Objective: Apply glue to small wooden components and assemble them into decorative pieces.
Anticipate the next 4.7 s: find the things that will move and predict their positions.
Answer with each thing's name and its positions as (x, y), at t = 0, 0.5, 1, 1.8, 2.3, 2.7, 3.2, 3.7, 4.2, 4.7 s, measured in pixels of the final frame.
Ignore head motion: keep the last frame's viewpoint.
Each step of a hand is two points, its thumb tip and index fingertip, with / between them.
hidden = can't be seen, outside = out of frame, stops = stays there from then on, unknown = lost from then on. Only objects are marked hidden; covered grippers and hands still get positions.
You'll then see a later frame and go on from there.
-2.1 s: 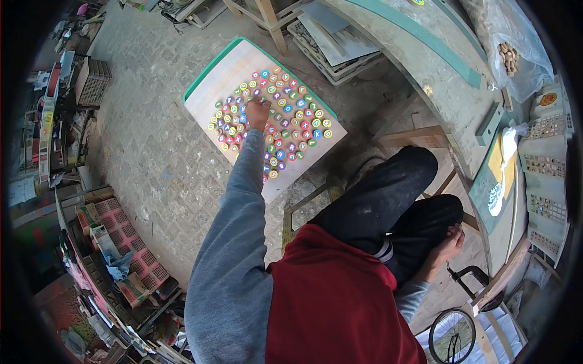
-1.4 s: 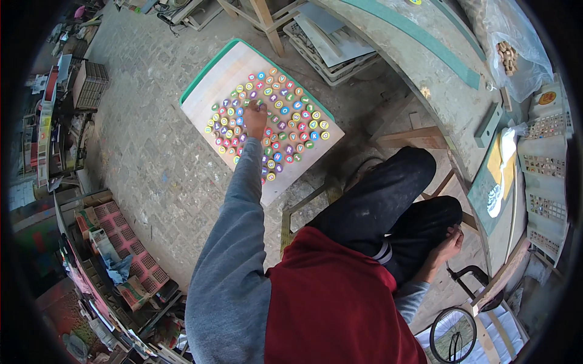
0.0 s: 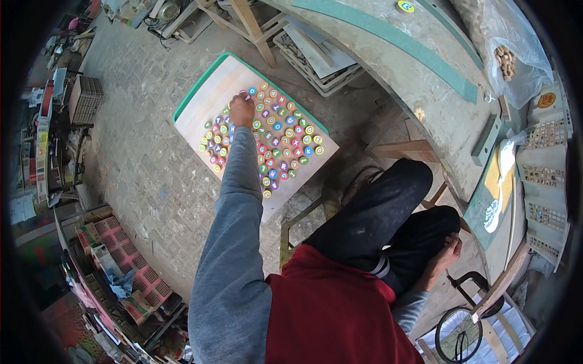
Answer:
small wooden peg: hidden hidden hidden hidden hidden (497, 98) (481, 106) (482, 114) (479, 102) (474, 92)
left hand: (249, 97)/(246, 94) (252, 101)/(246, 95) (249, 103)/(240, 93) (512, 75)/(511, 66) (487, 50)/(483, 45) (497, 101)/(494, 92) (478, 110)/(480, 97) (478, 119)/(482, 108) (478, 107)/(478, 95) (472, 97)/(472, 85)
right hand: (456, 236)/(452, 233) (456, 235)/(451, 234) (457, 235)/(452, 234) (445, 226)/(442, 224) (441, 218)/(439, 214) (449, 251)/(447, 248) unknown

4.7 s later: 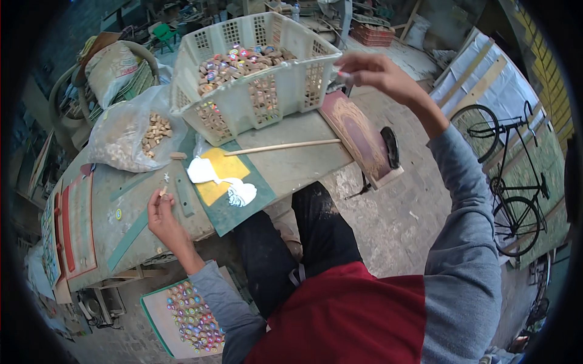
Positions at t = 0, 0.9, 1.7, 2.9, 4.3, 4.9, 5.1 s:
small wooden peg: (163, 191) (164, 193) (161, 194) (166, 190) (235, 196) (202, 196) (203, 192)
round wooden letter disc with hole: (343, 76) (366, 142) (346, 119) (354, 126) (342, 114) (345, 120) (374, 154)
left hand: (164, 197)/(160, 190) (164, 199)/(159, 191) (161, 199)/(156, 190) (167, 197)/(160, 189) (234, 203)/(232, 195) (204, 203)/(197, 193) (200, 200)/(194, 188)
right hand: (350, 77)/(339, 73) (367, 148)/(363, 140) (353, 123)/(349, 119) (359, 130)/(354, 124) (349, 116)/(344, 110) (349, 123)/(345, 117) (377, 156)/(372, 149)

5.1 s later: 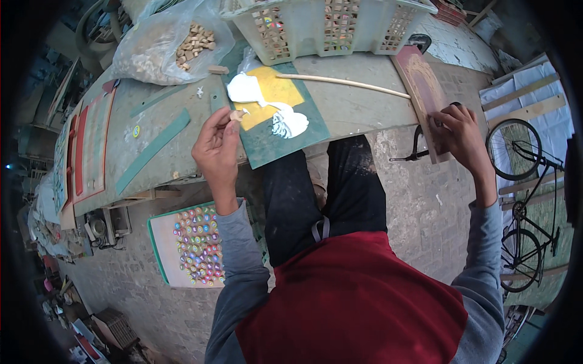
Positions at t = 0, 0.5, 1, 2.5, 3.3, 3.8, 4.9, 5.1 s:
small wooden peg: (237, 115) (226, 119) (223, 120) (339, 161) (339, 157) (338, 161) (338, 167) (339, 171)
round wooden letter disc with hole: (435, 122) (429, 116) (427, 113) (354, 150) (353, 150) (353, 156) (351, 161) (347, 165)
left hand: (231, 124)/(226, 108) (219, 129)/(216, 117) (219, 131)/(216, 117) (335, 172)/(329, 152) (334, 167)/(330, 149) (332, 170)/(329, 154) (334, 177)/(330, 159) (337, 180)/(335, 162)
right hand: (438, 125)/(433, 115) (433, 121)/(427, 111) (429, 115)/(424, 107) (371, 157)/(351, 129) (367, 160)/(356, 133) (363, 168)/(356, 139) (359, 175)/(353, 148) (356, 178)/(347, 150)

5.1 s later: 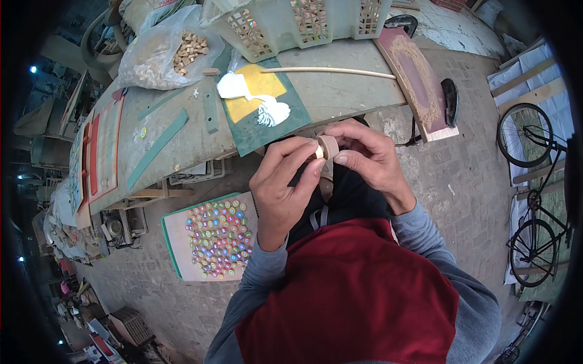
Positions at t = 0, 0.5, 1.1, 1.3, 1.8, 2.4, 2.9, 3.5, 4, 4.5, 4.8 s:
small wooden peg: (319, 152) (314, 151) (276, 189) (264, 195) (257, 211) hidden hidden hidden hidden hidden hidden
round wooden letter disc with hole: (328, 147) (323, 146) (285, 182) (273, 190) (261, 203) hidden hidden hidden hidden hidden hidden
left hand: (319, 161)/(313, 143) (314, 161)/(311, 143) (290, 194)/(263, 149) (280, 200)/(254, 164) (267, 208)/(252, 195) (207, 237)/(206, 235) (198, 250)/(198, 251) (188, 233)/(184, 232) (181, 238)/(179, 236) (196, 229)/(190, 226) (198, 228)/(193, 226)
right hand: (338, 159)/(327, 131) (331, 157)/(320, 132) (301, 190)/(288, 142) (292, 197)/(276, 158) (315, 168)/(306, 157) (355, 125)/(352, 120) (364, 119)/(362, 115) (375, 121)/(373, 119) stops

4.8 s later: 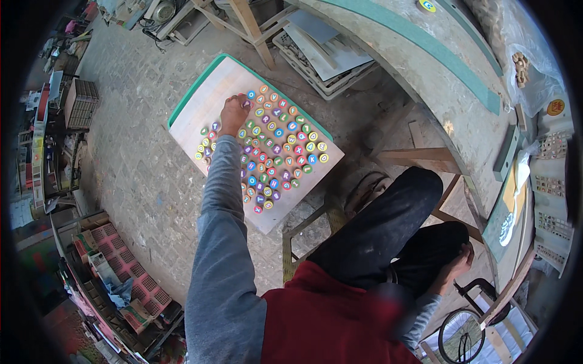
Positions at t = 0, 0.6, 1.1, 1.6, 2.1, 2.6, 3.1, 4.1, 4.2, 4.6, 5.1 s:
small wooden peg: hidden hidden hidden hidden hidden hidden (500, 120) (518, 150) (514, 147) (506, 140) (507, 137)
left hand: (249, 106)/(247, 98) (218, 106)/(212, 101) (206, 107)/(203, 104) (293, 99)/(298, 98) (522, 72)/(518, 65) (490, 46)/(487, 45) (502, 116)/(502, 108) (511, 150)/(521, 141) (508, 148)/(517, 139) (500, 141)/(508, 131) (503, 139)/(509, 129)
right hand: (467, 247)/(466, 242) (470, 246)/(467, 243) (472, 244)/(469, 239) (449, 220)/(452, 216) (451, 268)/(450, 262) (464, 302)/(468, 295) unknown

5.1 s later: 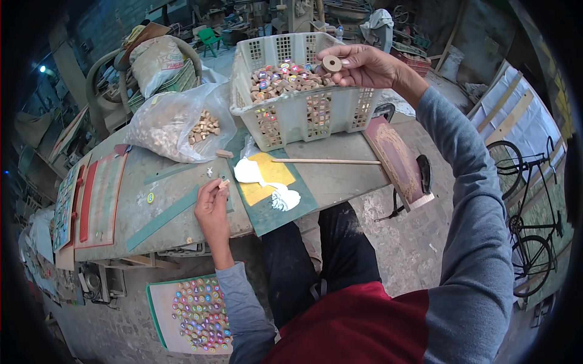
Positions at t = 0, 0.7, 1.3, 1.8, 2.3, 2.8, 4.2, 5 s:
small wooden peg: (224, 184) (220, 183) (224, 184) (226, 181) (229, 180) (233, 179) (273, 201) (255, 194)
round wooden letter disc with hole: (332, 64) (401, 165) (400, 159) (397, 145) (393, 140) (390, 138) (408, 133) (361, 183)
left hand: (222, 190)/(220, 180) (220, 190)/(216, 180) (222, 191)/(218, 180) (226, 189)/(222, 178) (228, 188)/(224, 176) (230, 187)/(227, 175) (274, 207)/(272, 195) (254, 204)/(247, 189)
right hand: (343, 63)/(318, 56) (404, 169)/(399, 158) (403, 160)/(397, 154) (399, 147)/(395, 140) (396, 143)/(393, 138) (396, 139)/(392, 132) (410, 142)/(409, 126) (364, 193)/(363, 171)

